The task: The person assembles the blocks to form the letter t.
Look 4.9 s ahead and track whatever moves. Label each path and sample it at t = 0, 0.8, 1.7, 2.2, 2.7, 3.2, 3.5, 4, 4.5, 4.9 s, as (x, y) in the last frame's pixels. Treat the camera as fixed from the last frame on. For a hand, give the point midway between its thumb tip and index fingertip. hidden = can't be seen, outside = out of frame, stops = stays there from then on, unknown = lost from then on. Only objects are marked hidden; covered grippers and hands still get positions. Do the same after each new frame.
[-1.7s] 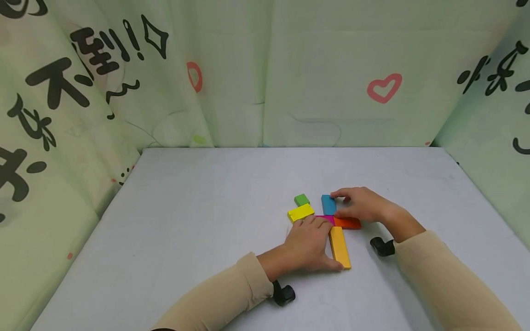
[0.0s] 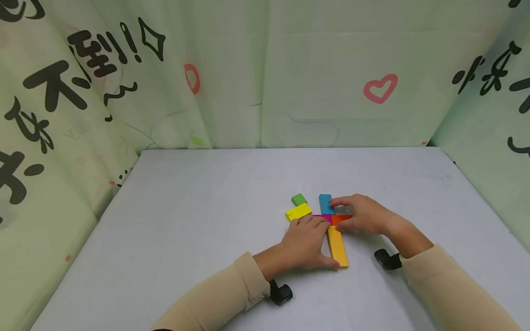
small green square block: (299, 200) (302, 201) (290, 199) (280, 198) (277, 196) (277, 197) (277, 197) (276, 199) (277, 196) (301, 218)
left hand: (342, 243) (313, 209) (301, 201) (284, 194) (286, 193) (284, 195) (286, 194) (285, 198) (286, 196) (308, 217)

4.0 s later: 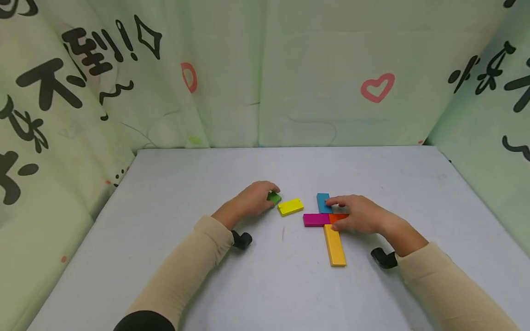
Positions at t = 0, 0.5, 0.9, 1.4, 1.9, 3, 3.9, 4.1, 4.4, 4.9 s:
small green square block: (274, 198) (275, 195) (299, 217) (320, 249) (331, 264) (346, 277) stops
left hand: (283, 197) (284, 195) (306, 216) (327, 249) (337, 263) (351, 277) stops

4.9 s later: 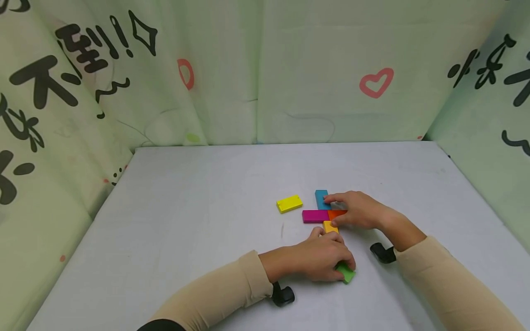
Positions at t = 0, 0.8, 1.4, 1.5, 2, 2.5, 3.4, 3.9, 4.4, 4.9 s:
short bright yellow block: (289, 204) (289, 204) (289, 204) (289, 204) (290, 204) (289, 206) (305, 221) (326, 246) (346, 266) (359, 278)
left hand: (353, 274) (341, 256) (312, 217) (308, 214) (295, 205) (294, 203) (308, 221) (326, 244) (346, 264) (358, 274)

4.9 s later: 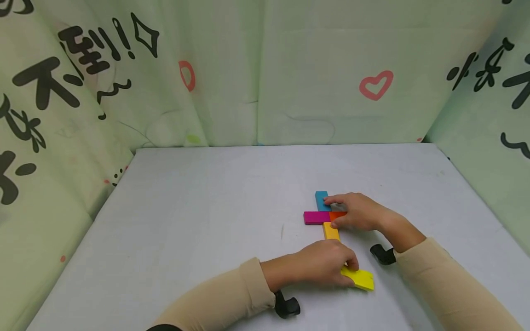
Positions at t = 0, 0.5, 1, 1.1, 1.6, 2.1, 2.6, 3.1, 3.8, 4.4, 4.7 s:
short bright yellow block: (359, 279) (370, 286) (379, 293) (378, 293) (375, 292) stops
left hand: (358, 276) (370, 283) (377, 290) (376, 290) (375, 290) (367, 286) stops

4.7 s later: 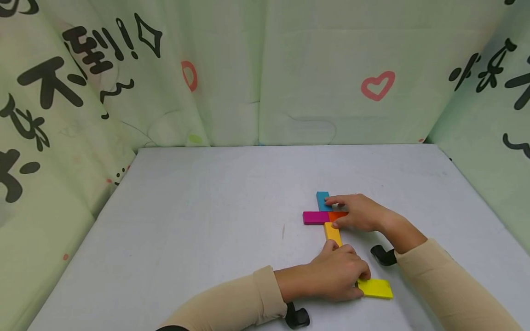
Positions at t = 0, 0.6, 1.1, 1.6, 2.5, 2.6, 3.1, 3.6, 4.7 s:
left hand: (369, 286) (371, 285) (348, 269) (319, 236) (305, 218) (306, 219) stops

